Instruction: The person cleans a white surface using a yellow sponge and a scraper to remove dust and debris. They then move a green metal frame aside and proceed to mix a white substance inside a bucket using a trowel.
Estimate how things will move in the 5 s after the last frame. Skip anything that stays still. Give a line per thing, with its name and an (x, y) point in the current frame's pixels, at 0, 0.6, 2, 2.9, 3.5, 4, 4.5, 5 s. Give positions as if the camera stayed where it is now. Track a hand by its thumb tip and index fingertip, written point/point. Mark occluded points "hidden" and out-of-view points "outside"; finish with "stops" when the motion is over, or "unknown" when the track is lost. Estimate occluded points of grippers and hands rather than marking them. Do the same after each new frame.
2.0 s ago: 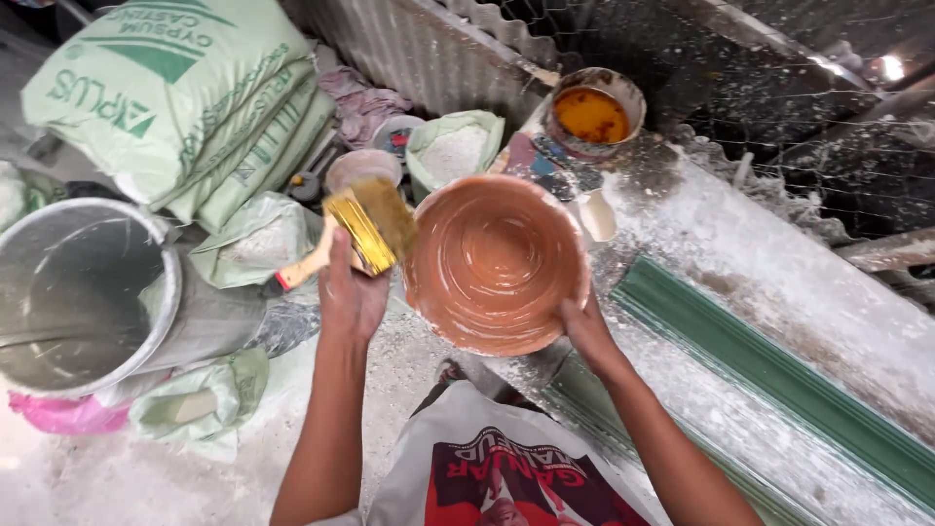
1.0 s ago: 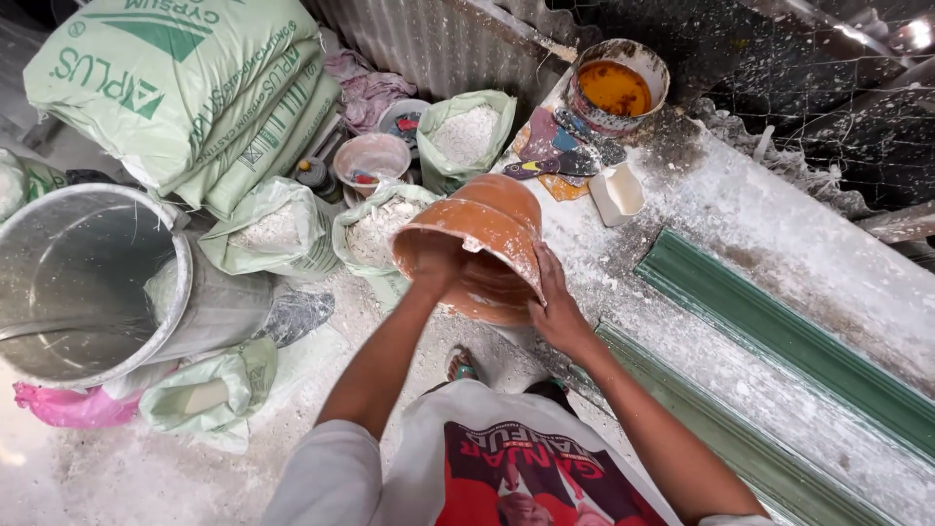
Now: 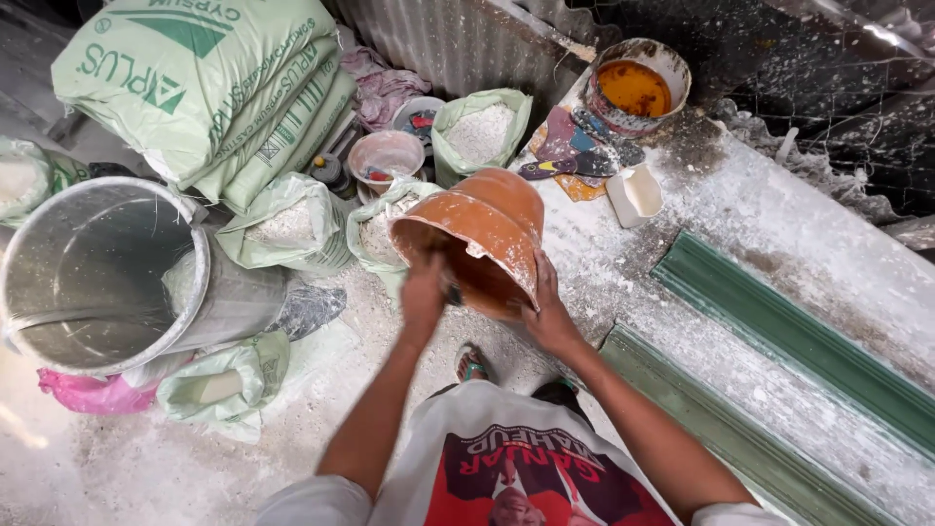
orange plastic bucket: (475, 241) (482, 242) (482, 235) (492, 234) (492, 236) (493, 240) (516, 240) (514, 240)
wooden-handled paintbrush: (450, 289) (480, 284) (496, 290) (490, 251) (508, 293) (485, 290) (504, 281) (502, 256)
left hand: (454, 281)/(455, 260) (489, 284)/(488, 274) (496, 285)/(489, 270) (493, 245)/(488, 242) (513, 289)/(505, 263) (485, 291)/(485, 269) (516, 284)/(514, 263) (515, 262)/(508, 247)
right hand: (529, 306)/(543, 249) (538, 305)/(562, 252) (539, 296)/(556, 237) (535, 302)/(559, 229) (542, 300)/(565, 248) (542, 303)/(561, 258) (565, 283)/(585, 220) (561, 308)/(585, 250)

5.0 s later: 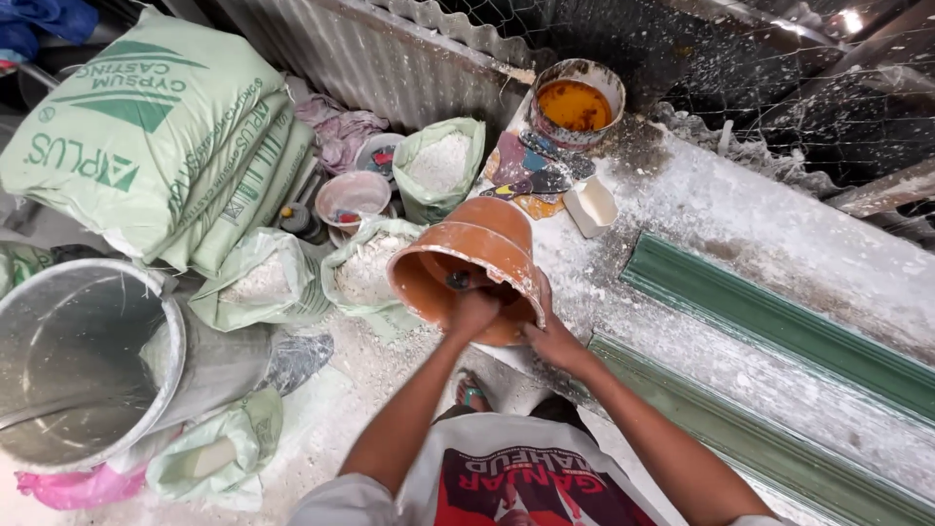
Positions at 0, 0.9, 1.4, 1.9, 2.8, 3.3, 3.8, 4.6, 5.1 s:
orange plastic bucket: (472, 267) (449, 266) (484, 274) (477, 279) (467, 275) (480, 276) (510, 307) (490, 318) (481, 322)
wooden-handled paintbrush: (467, 282) (417, 306) (480, 307) (465, 290) (467, 324) (487, 323) (494, 266) (508, 321) (458, 270)
left hand: (480, 287)/(472, 273) (435, 308)/(431, 294) (488, 316)/(483, 294) (480, 300)/(471, 284) (474, 319)/(467, 311) (508, 311)/(497, 297) (507, 278)/(502, 263) (493, 328)/(500, 318) (506, 297)/(507, 284)
right hand: (527, 328)/(542, 269) (509, 332)/(519, 270) (533, 320)/(544, 246) (526, 340)/(547, 277) (520, 337)/(540, 280) (528, 326)/(525, 306) (548, 259)/(544, 232) (479, 276)/(463, 254) (477, 280)/(467, 252)

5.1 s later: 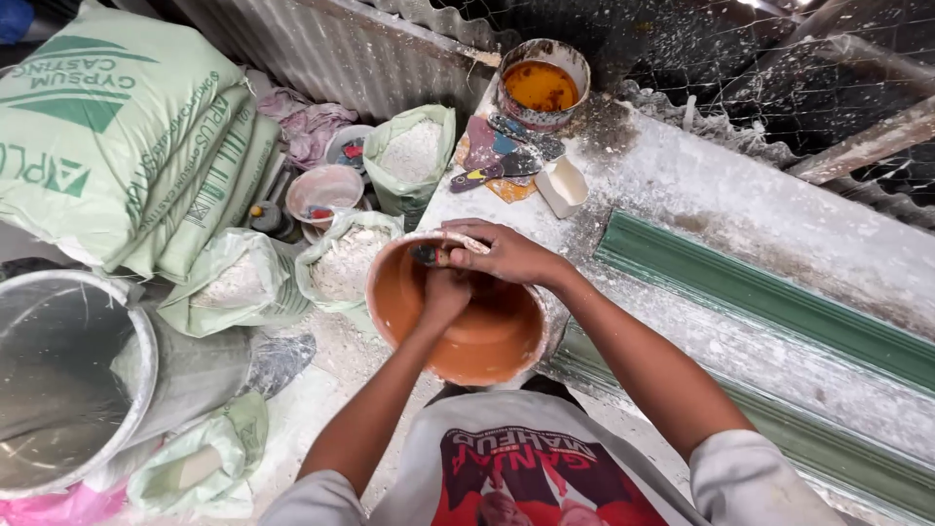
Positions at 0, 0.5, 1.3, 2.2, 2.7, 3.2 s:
orange plastic bucket: (459, 308) (437, 314) (424, 301) (436, 293) (512, 290) (512, 284)
wooden-handled paintbrush: (434, 259) (471, 309) (459, 312) (460, 306) (354, 207) (501, 75)
left hand: (484, 283)/(484, 270) (461, 286)/(463, 265) (444, 299)/(446, 295) (470, 328)/(457, 325) (374, 189)/(377, 182) (510, 75)/(513, 74)
right hand: (451, 265)/(441, 239) (404, 267)/(396, 250) (390, 238)/(395, 228) (429, 219)/(427, 214) (560, 272)/(561, 248) (574, 301)/(576, 274)

